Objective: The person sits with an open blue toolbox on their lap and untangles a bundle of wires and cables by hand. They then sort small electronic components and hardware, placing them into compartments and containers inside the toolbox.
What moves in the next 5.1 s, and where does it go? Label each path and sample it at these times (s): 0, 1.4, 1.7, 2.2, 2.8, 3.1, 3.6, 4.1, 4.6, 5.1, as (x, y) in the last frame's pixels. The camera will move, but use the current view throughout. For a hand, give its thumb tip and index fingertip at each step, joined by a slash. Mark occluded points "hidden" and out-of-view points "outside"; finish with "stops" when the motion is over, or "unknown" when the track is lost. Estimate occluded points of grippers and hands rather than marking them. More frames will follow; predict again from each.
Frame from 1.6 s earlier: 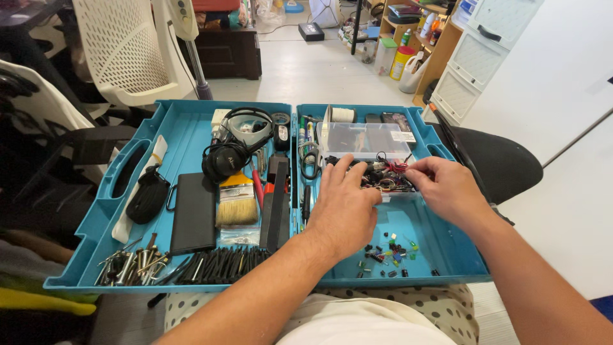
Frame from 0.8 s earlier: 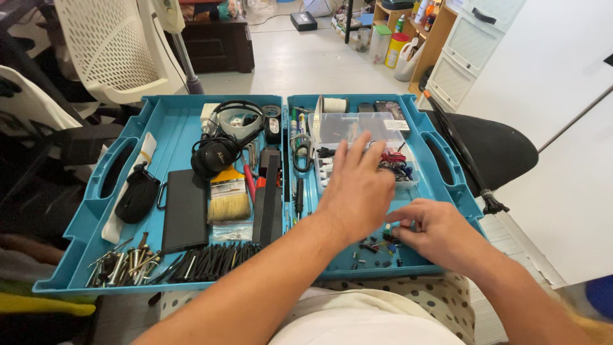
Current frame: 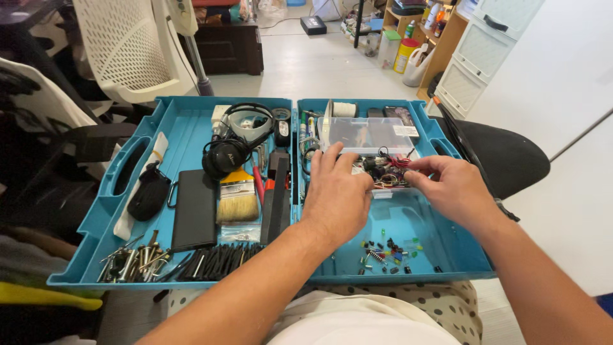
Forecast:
clear plastic parts box with hinged lid: (369, 158) (374, 181) stops
left hand: (365, 197)/(367, 190) (368, 243)/(370, 239) (372, 266)/(372, 253) (367, 253)/(367, 246) (376, 243)/(371, 233) (372, 240)/(373, 235) (407, 189)/(408, 184) (366, 203)/(369, 195) (361, 253)/(368, 246) (364, 258)/(362, 247)
right hand: (410, 177)/(412, 171) (414, 226)/(418, 222) (417, 203)/(419, 195) (399, 258)/(404, 249) (397, 247)/(401, 238) (401, 246)/(405, 236) (400, 247)/(403, 238) (396, 243)/(400, 238) (395, 249)/(396, 241) (389, 252)/(392, 242)

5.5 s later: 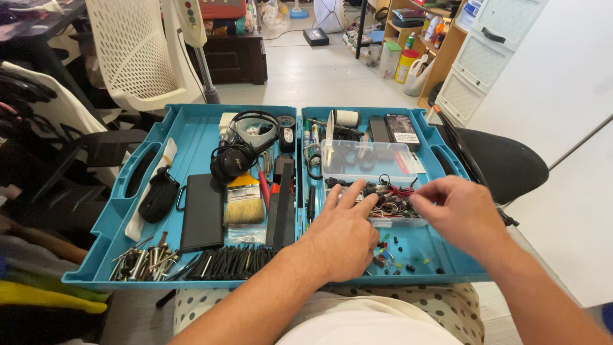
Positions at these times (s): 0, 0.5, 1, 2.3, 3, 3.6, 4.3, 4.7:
left hand: (366, 255)/(365, 247) (392, 216)/(390, 212) (400, 210)/(399, 202) (367, 214)/(369, 212) (382, 235)/(392, 236) (382, 236)/(384, 235) (385, 195)/(389, 188) (363, 241)/(370, 237)
right hand: (415, 201)/(422, 198) (424, 222)/(431, 219) (410, 257)/(420, 256) (422, 221)/(426, 220) (412, 224)/(416, 221) (417, 215)/(422, 206) (410, 219)/(413, 214) (401, 244)/(405, 238)

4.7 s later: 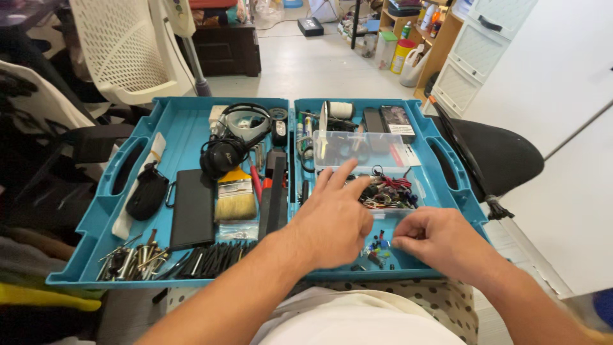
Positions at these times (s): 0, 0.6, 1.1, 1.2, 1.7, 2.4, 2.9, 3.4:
small light green LED: (409, 255) (409, 255) (409, 255) (409, 255) (409, 255) (409, 255) (412, 253) (412, 212)
left hand: (354, 240)/(360, 236) (346, 252)/(344, 243) (351, 247)/(349, 239) (350, 247)/(348, 238) (364, 217)/(361, 214) (390, 249)/(394, 244) (395, 231)/(390, 222) (370, 192)/(376, 185)
right hand: (392, 242)/(396, 236) (390, 251)/(393, 240) (391, 244)/(392, 235) (395, 225)/(401, 221) (420, 220)/(423, 211) (418, 258)/(416, 251) (417, 258)/(419, 254) (417, 217)/(422, 216)

